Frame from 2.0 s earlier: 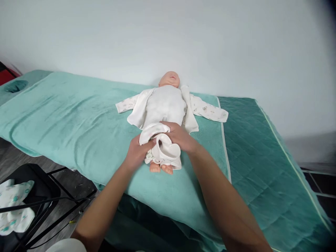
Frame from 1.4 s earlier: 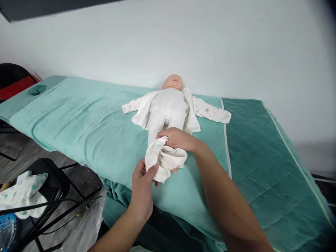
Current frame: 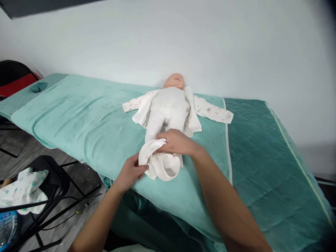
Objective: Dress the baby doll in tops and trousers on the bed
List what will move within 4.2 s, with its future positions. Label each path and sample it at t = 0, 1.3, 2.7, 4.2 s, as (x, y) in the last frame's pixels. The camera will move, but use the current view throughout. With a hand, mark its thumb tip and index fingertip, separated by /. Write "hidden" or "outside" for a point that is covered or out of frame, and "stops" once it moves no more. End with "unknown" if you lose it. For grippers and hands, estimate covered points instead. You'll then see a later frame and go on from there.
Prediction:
white printed baby trousers: (160, 160) (157, 147) stops
left hand: (150, 165)/(149, 164) (139, 142)/(136, 140) (146, 136)/(146, 130) (148, 134)/(148, 132)
right hand: (153, 150)/(163, 148) (157, 136)/(161, 138) (156, 141)/(159, 138) (160, 136)/(162, 133)

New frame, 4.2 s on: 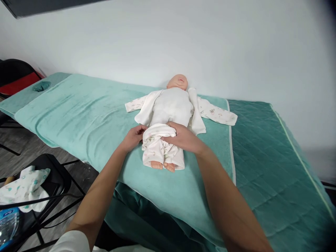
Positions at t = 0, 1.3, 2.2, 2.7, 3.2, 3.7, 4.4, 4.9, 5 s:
white long-sleeved baby top: (197, 111) (197, 111) (197, 111) (195, 110) (201, 113) (201, 105) stops
left hand: (150, 135)/(150, 133) (147, 128)/(145, 131) (148, 126)/(144, 131) (150, 125)/(149, 128) (154, 136)/(153, 133) (147, 119)/(143, 114) (154, 127)/(153, 128) (157, 138)/(158, 133) (157, 137)/(154, 134)
right hand: (162, 137)/(165, 134) (164, 130)/(170, 130) (175, 130)/(174, 125) (198, 114)/(201, 112) (205, 123)/(210, 120) (191, 118)/(191, 118) (175, 136)/(178, 135) (176, 134)/(180, 134) (176, 132)/(180, 131)

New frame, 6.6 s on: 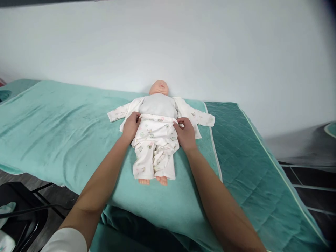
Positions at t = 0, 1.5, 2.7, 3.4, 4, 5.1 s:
left hand: (140, 120)/(141, 117) (146, 117)/(148, 119) (141, 115)/(142, 114) (150, 121)/(146, 118) (143, 104)/(140, 107) (140, 109)/(137, 110)
right hand: (174, 123)/(176, 123) (170, 122)/(175, 125) (170, 121)/(175, 119) (164, 123)/(168, 117) (163, 109)/(170, 117) (171, 116)/(174, 116)

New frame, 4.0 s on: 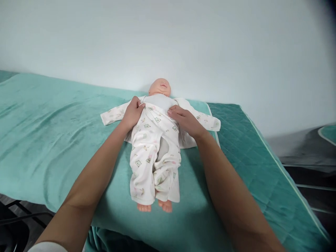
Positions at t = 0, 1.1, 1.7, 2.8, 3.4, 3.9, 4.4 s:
left hand: (143, 105)/(139, 107) (139, 110)/(136, 112) (141, 111)/(141, 114) (140, 125)/(142, 116) (146, 121)/(146, 115) (148, 116)/(148, 113) (149, 118)/(148, 116)
right hand: (167, 112)/(175, 120) (175, 119)/(177, 119) (177, 119)/(178, 119) (176, 124)/(178, 124) (173, 119)/(178, 120) (171, 117)/(176, 116) (168, 120)/(168, 118)

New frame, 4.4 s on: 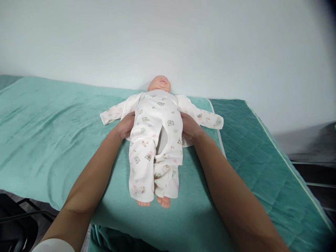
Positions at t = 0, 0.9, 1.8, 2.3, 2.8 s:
left hand: (147, 117)/(146, 115) (145, 112)/(147, 109) (145, 111)/(147, 108) (145, 112)/(146, 111) unknown

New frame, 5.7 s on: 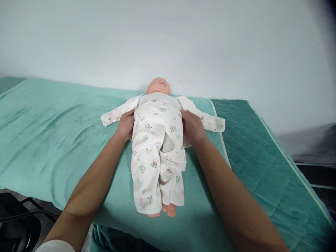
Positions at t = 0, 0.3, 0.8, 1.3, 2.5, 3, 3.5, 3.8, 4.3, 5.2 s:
white printed baby trousers: (158, 150) (157, 150) (156, 154) (160, 148) (157, 145) (158, 150) (156, 155) (156, 157) (160, 149) (158, 161)
left hand: (142, 113)/(143, 114) (140, 103)/(141, 104) (149, 106)/(146, 107) (148, 98)/(144, 100) (132, 132)/(136, 124) (140, 194)/(141, 190) (134, 205)/(136, 207) (135, 203)/(140, 200) (169, 198)/(170, 194) (154, 218)/(152, 204)
right hand: (179, 110)/(174, 116) (174, 106)/(174, 106) (163, 110)/(166, 107) (165, 96)/(170, 102) (175, 152)/(179, 133) (153, 199)/(154, 192) (152, 207)/(150, 210) (178, 207)/(170, 204) (182, 199)/(178, 200) (183, 216)/(184, 218)

